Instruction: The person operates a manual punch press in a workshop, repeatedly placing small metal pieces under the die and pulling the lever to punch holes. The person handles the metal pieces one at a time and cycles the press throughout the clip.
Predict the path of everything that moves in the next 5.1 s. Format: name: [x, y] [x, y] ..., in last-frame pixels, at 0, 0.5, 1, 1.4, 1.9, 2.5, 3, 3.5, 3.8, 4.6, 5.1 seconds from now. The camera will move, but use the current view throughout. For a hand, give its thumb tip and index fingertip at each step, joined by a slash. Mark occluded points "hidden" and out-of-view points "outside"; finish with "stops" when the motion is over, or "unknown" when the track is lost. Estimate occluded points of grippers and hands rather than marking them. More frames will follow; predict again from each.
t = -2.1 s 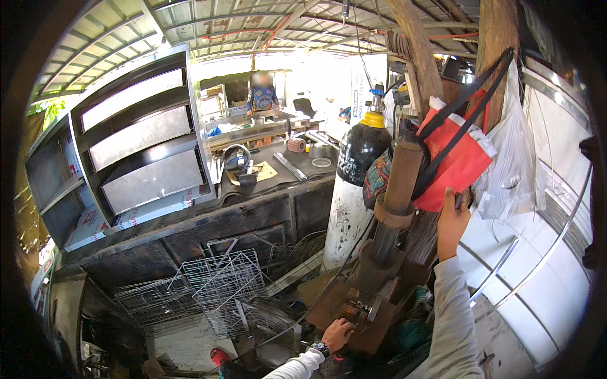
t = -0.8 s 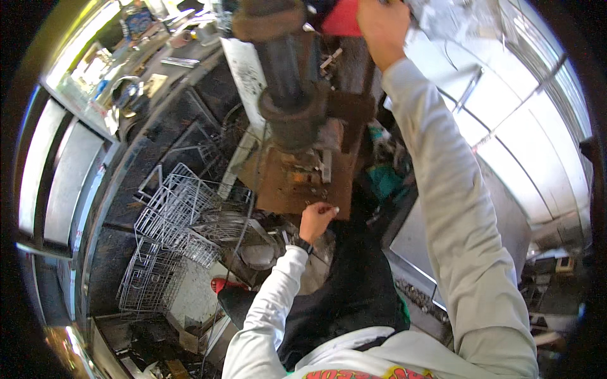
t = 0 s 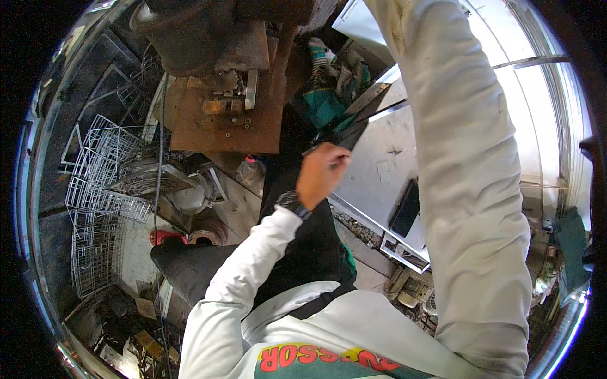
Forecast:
press lever handle: hidden hidden hidden hidden hidden hidden hidden [322, 148] [322, 148] outside outside
small metal piece: hidden hidden [299, 141] [214, 115] [214, 110] [213, 108] [220, 102] [220, 102] hidden hidden hidden
left hand: [348, 160]/[349, 154] [389, 164]/[385, 157] [297, 136]/[298, 133] [213, 112]/[213, 114] [213, 107]/[212, 112] [212, 108]/[213, 112] [237, 209]/[240, 211] [226, 220]/[224, 218] [222, 218]/[217, 214] [230, 212]/[229, 211] [232, 221]/[230, 220]

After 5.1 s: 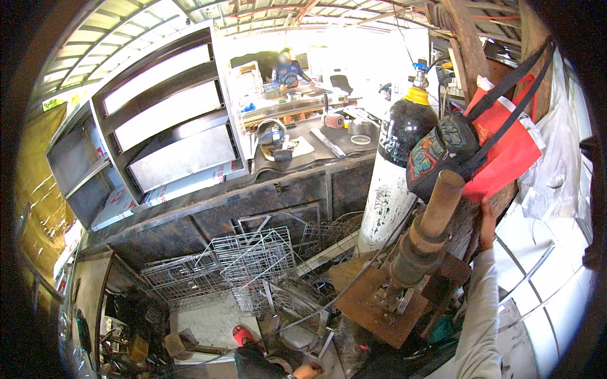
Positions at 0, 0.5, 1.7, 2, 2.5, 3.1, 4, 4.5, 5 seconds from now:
press lever handle: [477, 232] [439, 325] [498, 199] [496, 198] [500, 174] [504, 174] stops
left hand: [322, 371]/[320, 369] [326, 370]/[322, 367] [377, 305]/[382, 296] [377, 304]/[382, 295] [380, 307]/[378, 306] [385, 301]/[382, 303] stops
right hand: [487, 197]/[479, 198] [405, 367]/[403, 353] [494, 187]/[489, 201] [492, 188]/[488, 201] [491, 176]/[493, 184] [492, 177]/[493, 186] stops

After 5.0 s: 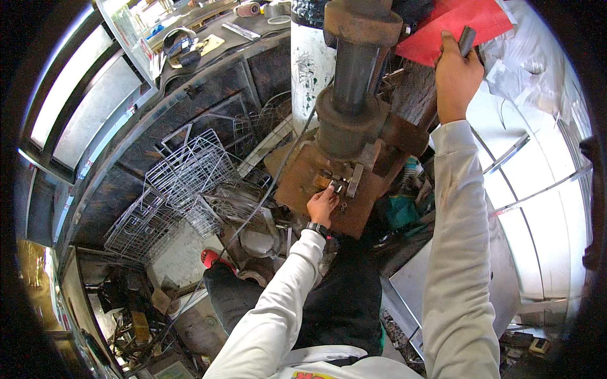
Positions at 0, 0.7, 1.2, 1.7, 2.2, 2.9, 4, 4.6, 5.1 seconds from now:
left hand: [330, 186]/[329, 190] [337, 194]/[345, 181] [335, 193]/[338, 185] [332, 191]/[334, 184] [334, 192]/[343, 183] [334, 193]/[342, 183] [335, 192]/[343, 182] [320, 201]/[320, 190] [298, 287]/[293, 280]

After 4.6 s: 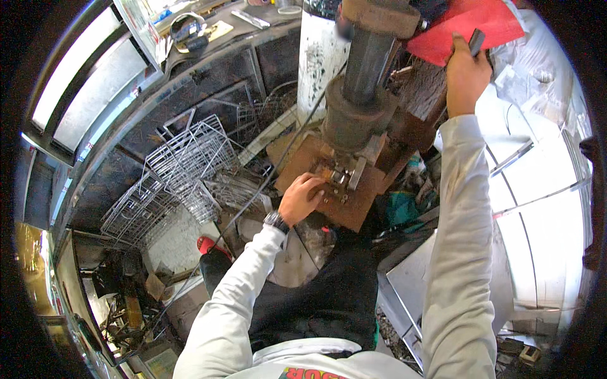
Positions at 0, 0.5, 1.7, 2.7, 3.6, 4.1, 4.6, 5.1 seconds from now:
press lever handle: [474, 45] [485, 54] [488, 69] [468, 140] [465, 95] [456, 79] [383, 196] [479, 72]
left hand: [321, 191]/[322, 180] [293, 278]/[289, 271] [283, 272]/[279, 265] [292, 274]/[289, 269] [290, 270]/[288, 263] [284, 273]/[283, 269] [282, 278]/[281, 274] [307, 242]/[305, 234]
right hand: [457, 34]/[462, 41] [467, 34]/[463, 51] [503, 19]/[482, 35] [512, 110]/[496, 75] [498, 40]/[473, 26] [465, 35]/[452, 38] [376, 210]/[354, 220] [486, 28]/[479, 47]

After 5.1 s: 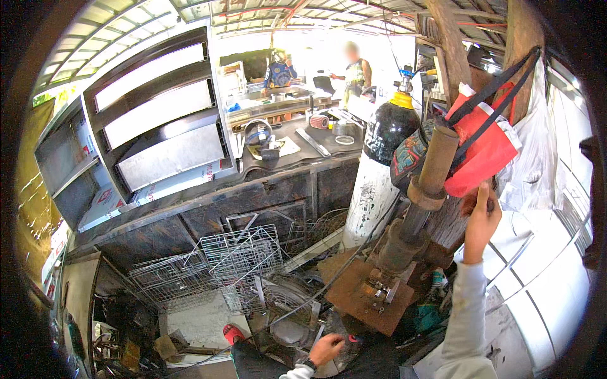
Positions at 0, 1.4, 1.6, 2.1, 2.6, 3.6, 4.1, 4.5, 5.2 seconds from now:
press lever handle: [479, 210] [482, 182] [483, 181] [484, 183] [485, 184] [482, 185] [484, 185] [486, 184] [481, 185]
small metal piece: [381, 294] [374, 307] [376, 289] hidden hidden hidden hidden hidden hidden
small metal piece: hidden hidden hidden hidden [460, 356] [306, 357] stops
left hand: [344, 343]/[343, 337] [374, 308]/[373, 307] [378, 289]/[370, 286] [438, 362]/[441, 358] [448, 366]/[450, 361] [310, 356]/[306, 356] [313, 356]/[312, 354] [314, 357]/[313, 354] [310, 363]/[307, 354]
right hand: [484, 179]/[480, 191] [476, 171]/[473, 181] [476, 167]/[475, 178] [470, 158]/[470, 167] [477, 172]/[481, 168] [477, 171]/[483, 168] [478, 172]/[483, 168] [479, 172]/[483, 172] [476, 171]/[477, 170]

